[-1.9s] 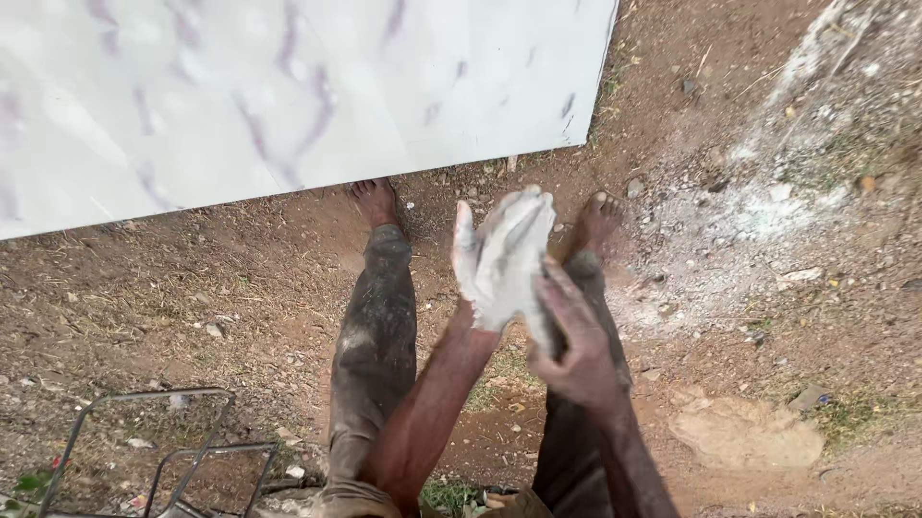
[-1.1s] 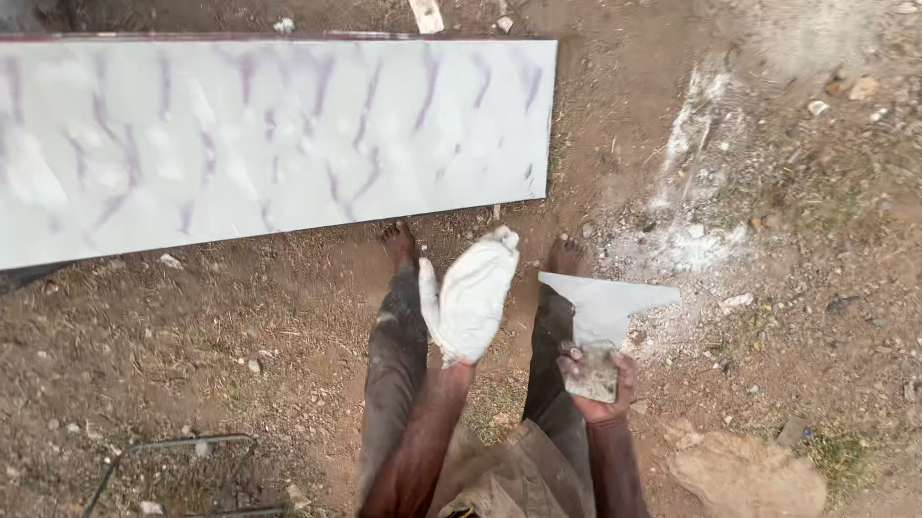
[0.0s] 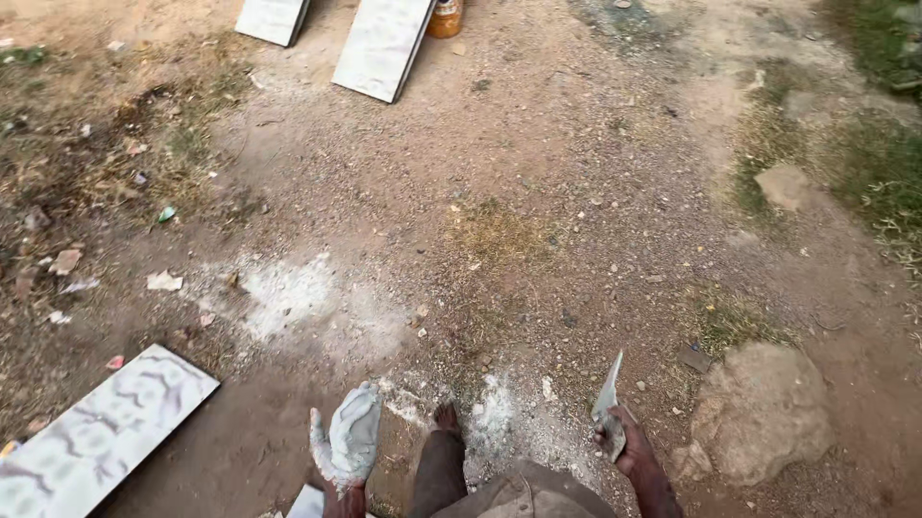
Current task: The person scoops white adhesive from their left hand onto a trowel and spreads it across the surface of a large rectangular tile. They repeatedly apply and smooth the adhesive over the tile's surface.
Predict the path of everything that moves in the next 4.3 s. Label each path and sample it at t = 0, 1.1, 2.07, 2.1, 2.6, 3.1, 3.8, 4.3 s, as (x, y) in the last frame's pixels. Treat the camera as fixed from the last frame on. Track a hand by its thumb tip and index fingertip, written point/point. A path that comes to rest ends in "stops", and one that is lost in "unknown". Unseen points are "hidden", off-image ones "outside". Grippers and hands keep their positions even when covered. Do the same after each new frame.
flat T-shaped trowel: (608, 403) (630, 327) (751, 45) (755, 30) outside outside outside outside
left hand: (312, 409)/(358, 386) (513, 105)/(534, 131) outside outside outside outside outside outside
right hand: (605, 398)/(601, 400) (628, 313)/(629, 326) (759, 43)/(746, 52) (764, 28)/(751, 37) outside outside outside outside

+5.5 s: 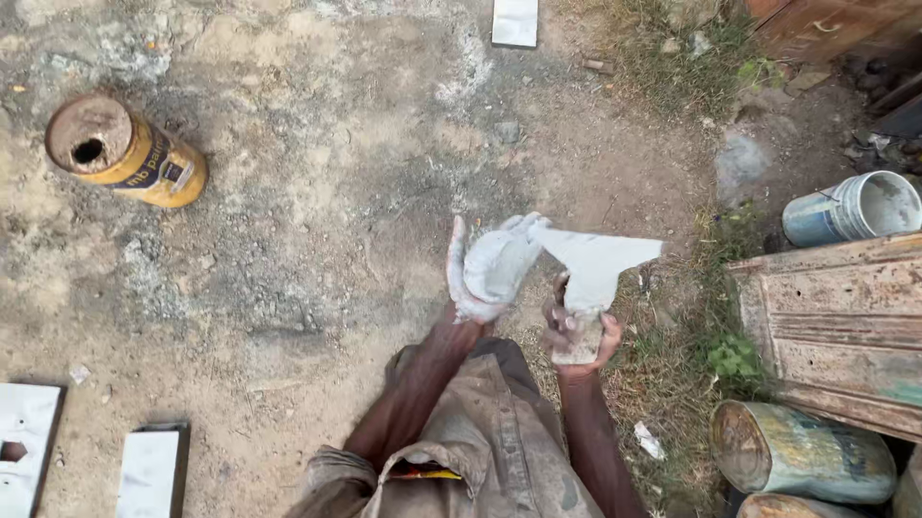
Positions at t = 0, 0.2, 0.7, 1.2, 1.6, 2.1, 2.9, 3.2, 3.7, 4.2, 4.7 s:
flat T-shaped trowel: (591, 285) (610, 229) (662, 87) outside outside outside outside (516, 31) (508, 55) stops
left hand: (455, 217)/(523, 212) (479, 150)/(553, 145) outside outside outside outside (571, 7)/(570, 8) (578, 36)/(577, 35) (576, 41)/(576, 39) (572, 44)/(573, 44) (571, 46)/(570, 45)
right hand: (606, 313)/(580, 279) (624, 253)/(603, 229) (673, 97)/(658, 96) outside outside outside outside (529, 30)/(507, 26) (515, 56)/(502, 51) (514, 62)/(500, 54) (529, 66)/(509, 51)

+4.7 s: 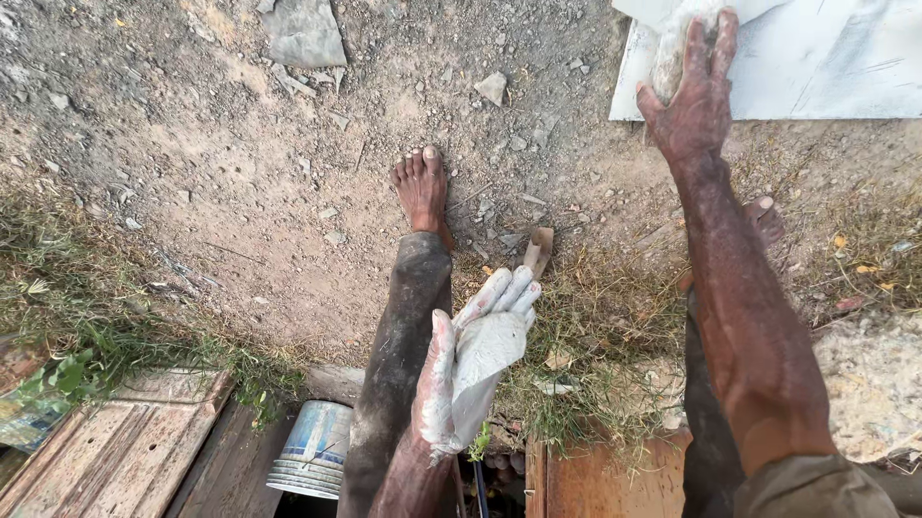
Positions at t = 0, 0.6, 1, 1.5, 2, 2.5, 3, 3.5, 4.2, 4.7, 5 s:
flat T-shaped trowel: (674, 36) (637, 118) (616, 133) (608, 303) (729, 193) (752, 21) (739, 23) (717, 91) (623, 235) (686, 465) (852, 135)
left hand: (432, 312)/(502, 277) (434, 318)/(501, 283) (433, 312)/(496, 278) (484, 289)/(513, 239) (483, 261)/(524, 221) (479, 284)/(516, 247) (482, 283)/(518, 250) (498, 300)/(523, 255) (500, 291)/(514, 238) (544, 290)/(578, 280) (550, 265)/(556, 227)
right hand: (644, 92)/(710, 24) (590, 155)/(654, 115) (569, 164)/(635, 130) (605, 341)/(608, 278) (715, 236)/(723, 191) (731, 60)/outside (719, 51)/outside (663, 134)/(737, 89) (612, 266)/(635, 215) (760, 467)/(670, 450) (820, 181)/(866, 120)

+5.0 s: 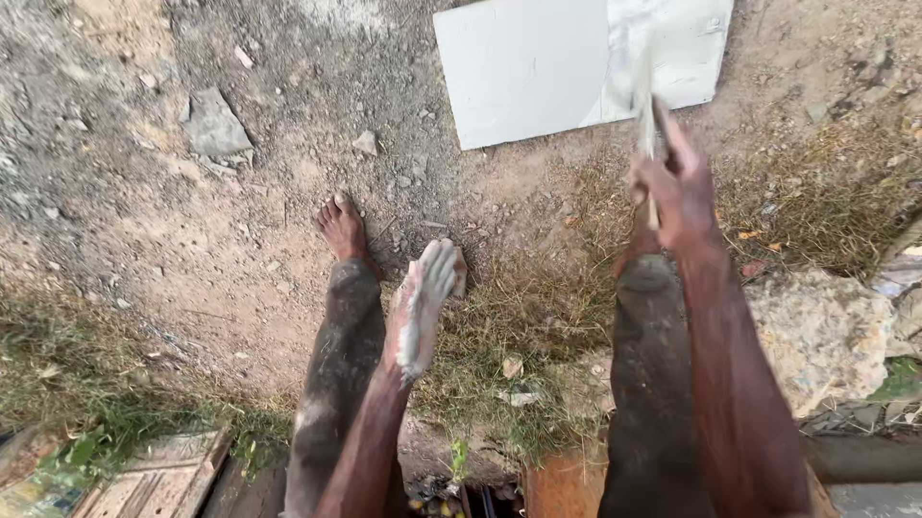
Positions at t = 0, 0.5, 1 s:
flat T-shaped trowel: (647, 127) (637, 38) (632, 42)
left hand: (408, 272)/(435, 242) (410, 297)/(434, 270) (415, 299)/(437, 274)
right hand: (635, 167)/(655, 113) (631, 72)/(657, 1) (620, 67)/(654, 5)

